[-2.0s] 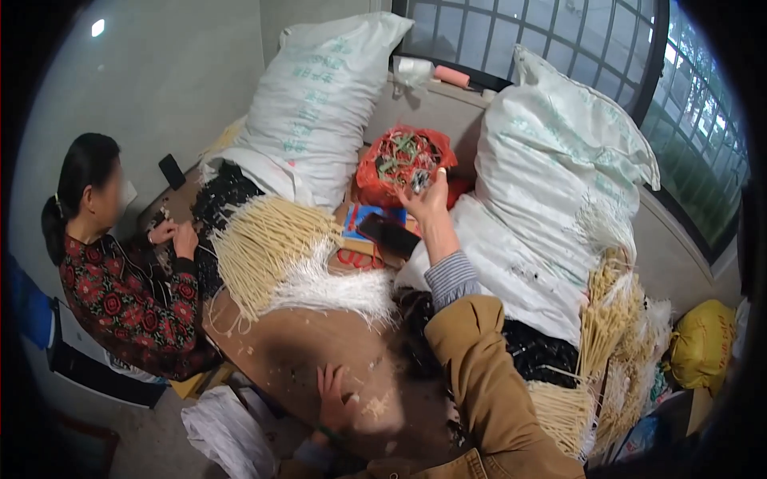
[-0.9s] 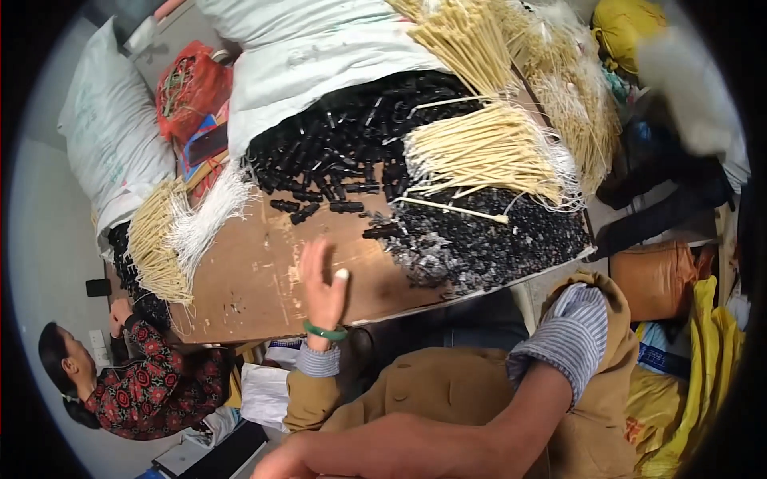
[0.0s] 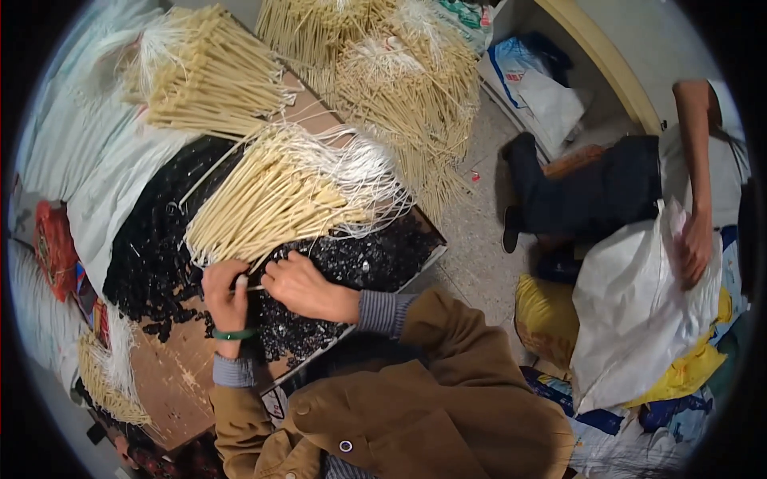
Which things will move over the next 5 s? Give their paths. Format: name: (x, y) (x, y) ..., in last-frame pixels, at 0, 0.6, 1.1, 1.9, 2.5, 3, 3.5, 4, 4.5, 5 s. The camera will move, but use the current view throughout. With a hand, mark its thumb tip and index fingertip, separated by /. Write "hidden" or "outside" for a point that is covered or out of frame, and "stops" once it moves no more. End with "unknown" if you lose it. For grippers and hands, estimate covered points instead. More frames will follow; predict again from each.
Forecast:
cream plastic rod with white string: (255, 287) (228, 287) (222, 287) (254, 342) (218, 331) (246, 328) (258, 338) (258, 351) (256, 359) (260, 357)
black plastic tube fitting: hidden hidden (200, 351) (217, 373) (216, 367) (231, 369) (234, 373) hidden hidden hidden
left hand: (245, 279)/(244, 267) (233, 335)/(205, 310) (215, 367)/(201, 347) (220, 376)/(214, 364) (225, 368)/(224, 358) (240, 374)/(234, 362) (239, 379)/(229, 364) (242, 381)/(233, 366) (245, 381)/(231, 362) (238, 385)/(226, 376)
right hand: (278, 282)/(278, 281) (255, 290)/(246, 287) (233, 322)/(223, 315) (262, 363)/(256, 355) (241, 373)/(226, 370) (253, 371)/(242, 369) (243, 368)/(236, 365) (248, 373)/(243, 369) (249, 374)/(235, 371) (251, 375)/(237, 372)

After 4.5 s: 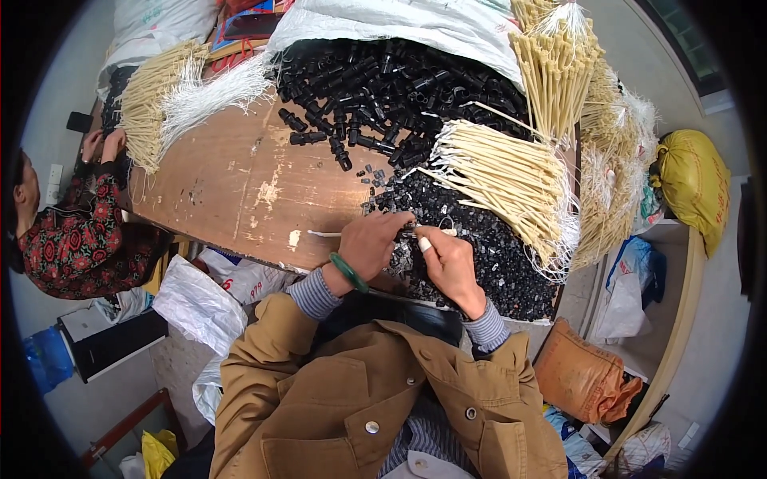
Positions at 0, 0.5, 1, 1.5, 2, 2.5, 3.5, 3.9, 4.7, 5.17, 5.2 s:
cream plastic rod with white string: (383, 234) (396, 237) (393, 241) (389, 242) (377, 221) (391, 218) (383, 216) (359, 229) (285, 221) (261, 217) (261, 217)
black plastic tube fitting: hidden hidden hidden (411, 240) hidden hidden hidden (387, 226) (311, 200) (267, 191) (267, 191)
small dark plastic clip: hidden hidden hidden (369, 173) (389, 197) (413, 226) hidden hidden hidden hidden hidden
left hand: (390, 243)/(413, 217) (395, 240)/(411, 224) (396, 244)/(402, 239) (360, 174)/(365, 168) (424, 240)/(443, 234) (406, 233)/(417, 221) (394, 232)/(418, 210) (369, 244)/(388, 221) (314, 203)/(311, 190) (344, 173)/(343, 143) (351, 166)/(351, 136)
right hand: (423, 244)/(415, 228) (422, 246)/(413, 230) (413, 244)/(407, 235) (432, 235)/(427, 234) (430, 227)/(427, 221) (426, 234)/(427, 222) (431, 237)/(421, 220) (414, 237)/(404, 223) (412, 217)/(407, 198) (491, 217)/(495, 206) (504, 212)/(508, 202)

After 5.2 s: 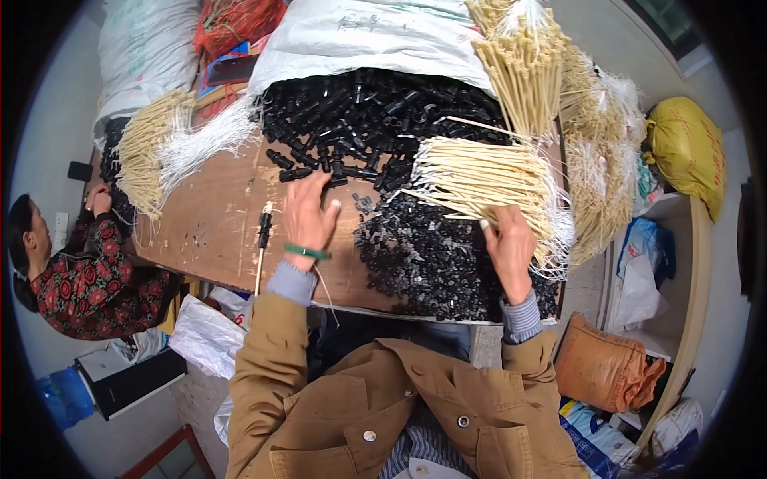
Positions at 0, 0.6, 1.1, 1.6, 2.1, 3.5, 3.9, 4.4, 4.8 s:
cream plastic rod with white string: (451, 205) (408, 219) (404, 227) (362, 269) (352, 277) (336, 281) (336, 287) (347, 278) (351, 276)
black plastic tube fitting: (333, 182) (341, 213) (334, 214) (332, 250) (330, 285) hidden (329, 301) (330, 283) (356, 272)
left hand: (334, 204)/(330, 177) (330, 225)/(332, 202) (343, 230)/(345, 205) (396, 275)/(405, 265) (371, 276)/(373, 266) (368, 284)/(379, 269) (368, 287)/(376, 270) (369, 278)/(374, 266) (371, 274)/(376, 268)
right hand: (483, 226)/(486, 215) (447, 247)/(443, 241) (448, 258)/(443, 251) (417, 268)/(416, 263) (389, 294)/(388, 288) (398, 280)/(390, 271) (391, 286)/(380, 274) (402, 280)/(392, 268) (396, 277)/(388, 266)

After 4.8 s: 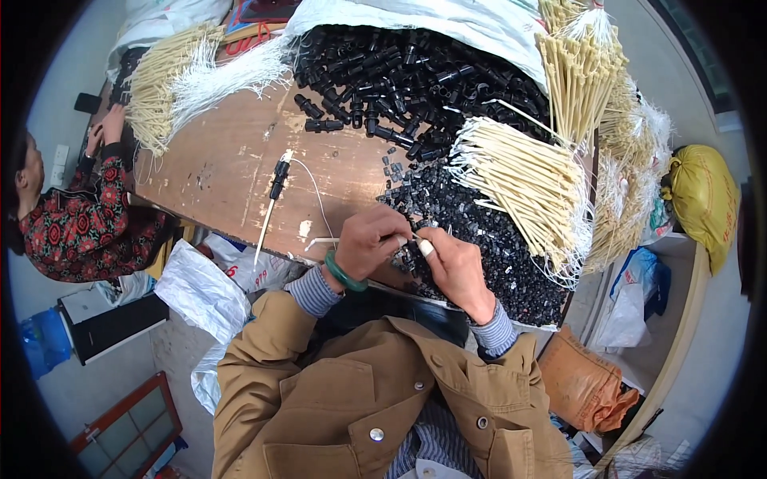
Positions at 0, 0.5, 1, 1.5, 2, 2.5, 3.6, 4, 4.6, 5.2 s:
cream plastic rod with white string: (378, 242) (405, 238) (398, 218) (405, 226) (406, 223) (399, 220) (342, 378) (346, 372) (287, 207) (264, 205)
black plastic tube fitting: (410, 239) (426, 237) hidden hidden hidden (423, 235) (390, 303) (377, 329) (297, 180) (278, 183)
small dark plastic clip: hidden (392, 158) (415, 185) (441, 218) (432, 219) hidden hidden hidden hidden hidden
left hand: (400, 243)/(408, 238) (376, 154)/(388, 152) (444, 223)/(454, 212) (428, 229)/(441, 221) (421, 224)/(431, 218) (428, 228)/(442, 213) (394, 360)/(406, 353) (370, 340)/(372, 332) (283, 191)/(267, 169) (399, 154)/(408, 135)
right hand: (427, 252)/(421, 238) (449, 240)/(445, 236) (452, 226)/(447, 225) (447, 234)/(445, 228) (442, 232)/(442, 222) (443, 243)/(437, 236) (411, 358)/(402, 358) (422, 357)/(415, 352) (372, 346)/(364, 340) (523, 226)/(528, 221)

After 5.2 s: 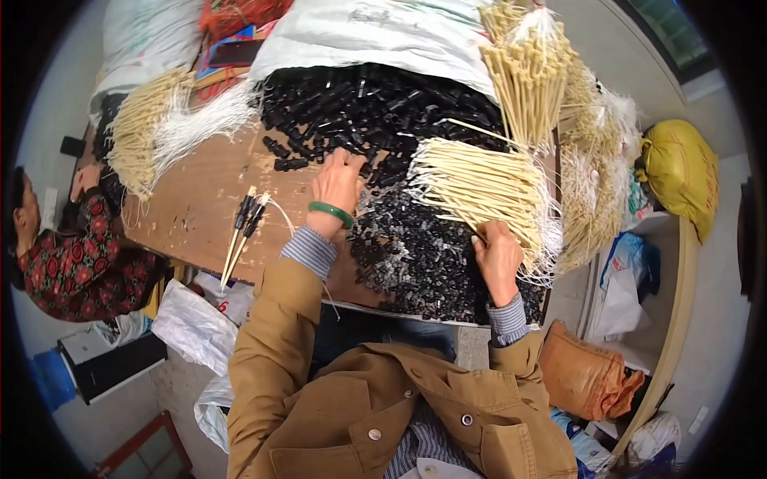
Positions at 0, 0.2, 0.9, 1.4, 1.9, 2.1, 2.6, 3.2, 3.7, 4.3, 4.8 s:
cream plastic rod with white string: (457, 214) (462, 224) (392, 268) (342, 251) (349, 265) (344, 265) (341, 268) (345, 274) (344, 281) (363, 278) (369, 269)
black plastic tube fitting: hidden hidden (375, 262) (354, 236) (369, 250) (371, 250) (382, 259) (376, 268) (382, 270) (388, 273) (392, 267)
left hand: (356, 185)/(362, 166) (348, 178)/(354, 163) (368, 262)/(387, 253) (357, 249)/(357, 228) (374, 266)/(381, 248) (367, 265)/(378, 243) (369, 267)/(383, 247) (381, 270)/(386, 256) (377, 271)/(382, 270) (338, 228)/(347, 219) (347, 231)/(360, 212)
right hand: (481, 236)/(485, 231) (477, 242)/(479, 233) (417, 277)/(405, 263) (424, 267)/(425, 259) (392, 274)/(392, 267) (406, 266)/(404, 262) (405, 265)/(400, 260) (399, 271)/(393, 260) (393, 276)/(388, 269) (403, 272)/(400, 275) (405, 262)/(404, 265)

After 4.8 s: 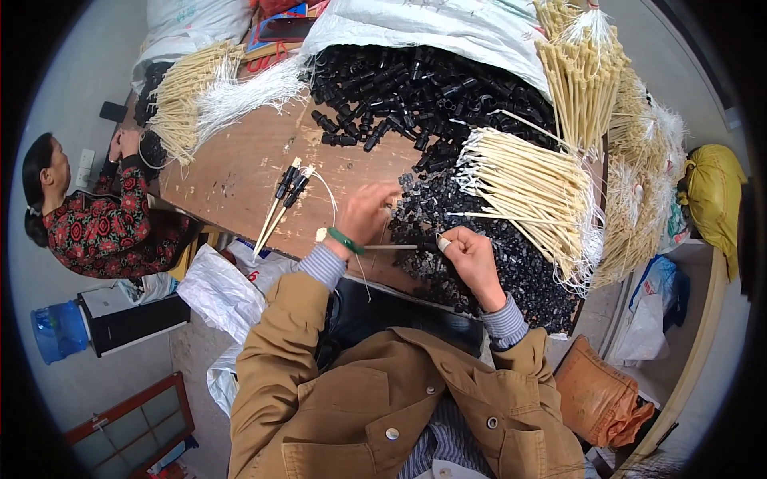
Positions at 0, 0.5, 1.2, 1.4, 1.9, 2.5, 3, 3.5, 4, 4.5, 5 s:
cream plastic rod with white string: (405, 247) (380, 236) (381, 236) (381, 236) (392, 244) (348, 250) (275, 206) stops
black plastic tube fitting: (428, 247) hidden hidden hidden (427, 242) (339, 208) (286, 189) (291, 192) stops
cream plastic rod with white string: (501, 217) (501, 217) (501, 217) (501, 217) (501, 217) (501, 217) (501, 217) (505, 218) (475, 206) (460, 218) (452, 241)
black plastic tube fitting: hidden hidden hidden hidden hidden hidden hidden hidden (412, 166) (406, 194) (416, 218)
small dark plastic clip: (395, 199) (409, 211) (428, 228) (425, 230) hidden hidden hidden hidden hidden hidden hidden
left hand: (386, 206)/(401, 188) (419, 235)/(436, 205) (419, 238)/(429, 212) (419, 238)/(429, 214) (419, 249)/(435, 229) (391, 249)/(397, 242) (273, 183)/(269, 171) (418, 164)/(428, 153) (402, 173)/(406, 159) (397, 202)/(416, 182) (423, 221)/(434, 218)
right hand: (442, 243)/(440, 246) (432, 238)/(428, 244) (432, 236)/(429, 241) (432, 237)/(429, 239) (453, 238)/(449, 232) (411, 261)/(411, 246) (375, 297)/(365, 282) (529, 218)/(531, 214) (496, 230)/(494, 219) (486, 240)/(481, 227) (474, 246)/(469, 226)

